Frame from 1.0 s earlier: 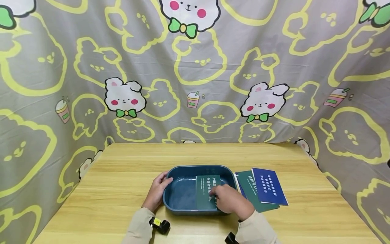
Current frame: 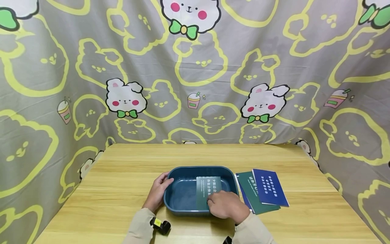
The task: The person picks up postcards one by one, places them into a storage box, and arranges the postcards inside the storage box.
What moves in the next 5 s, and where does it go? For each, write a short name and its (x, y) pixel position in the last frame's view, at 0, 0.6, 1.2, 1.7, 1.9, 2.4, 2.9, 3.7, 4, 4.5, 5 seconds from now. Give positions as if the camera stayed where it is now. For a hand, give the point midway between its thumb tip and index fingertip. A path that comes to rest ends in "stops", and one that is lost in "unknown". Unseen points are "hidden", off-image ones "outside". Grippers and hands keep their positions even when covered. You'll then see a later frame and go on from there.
blue postcard with small white text: (270, 187) (270, 187) (270, 187) (267, 187) (268, 186) (268, 187) (269, 186) (268, 180) (266, 178) (261, 174) (257, 170)
right hand: (208, 204) (212, 192) (245, 171) (269, 175) (273, 184) (275, 188) (279, 183) (281, 178) (279, 175) (274, 173) unknown

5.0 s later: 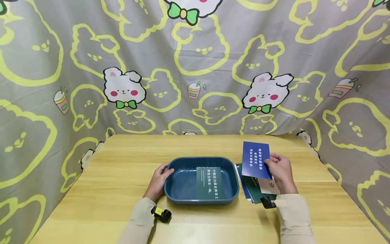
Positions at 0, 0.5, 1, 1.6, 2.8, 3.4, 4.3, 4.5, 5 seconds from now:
blue postcard with small white text: (258, 162) (253, 159) (251, 161) (248, 160) (233, 163) (225, 166) (216, 172) (214, 173) (212, 176)

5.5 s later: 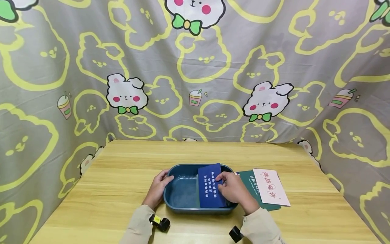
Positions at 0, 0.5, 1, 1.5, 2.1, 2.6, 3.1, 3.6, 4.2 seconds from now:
right hand: (218, 185) (216, 187) (215, 190) (216, 190) (212, 197) stops

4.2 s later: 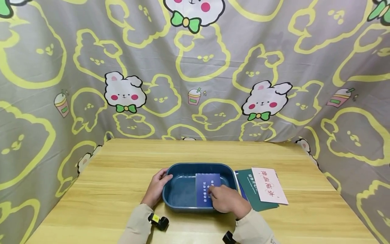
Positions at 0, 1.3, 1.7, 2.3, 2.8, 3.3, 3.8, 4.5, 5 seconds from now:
right hand: (209, 197) (208, 199) (208, 198) (209, 197) (209, 196) (212, 189) (226, 178) (257, 172) (271, 179)

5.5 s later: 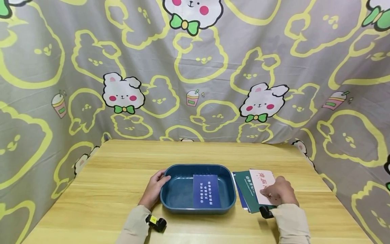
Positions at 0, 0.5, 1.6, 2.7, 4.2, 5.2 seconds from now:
pink postcard with red characters: (265, 187) (265, 184) (262, 175) (252, 170) (231, 167) (216, 178)
right hand: (270, 191) (272, 186) (270, 179) (258, 172) (241, 166) (225, 173)

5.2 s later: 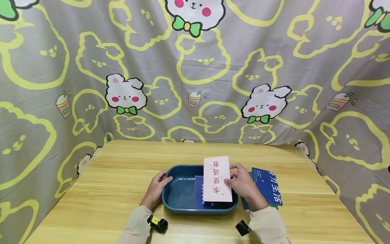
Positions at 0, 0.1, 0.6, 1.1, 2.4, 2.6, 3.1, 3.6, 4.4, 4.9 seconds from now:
pink postcard with red characters: (218, 179) (216, 180) (210, 184) (210, 188) (208, 192) stops
right hand: (227, 175) (225, 175) (219, 178) (216, 187) (216, 191) (213, 193) (209, 199) (208, 202) (216, 186) (251, 169)

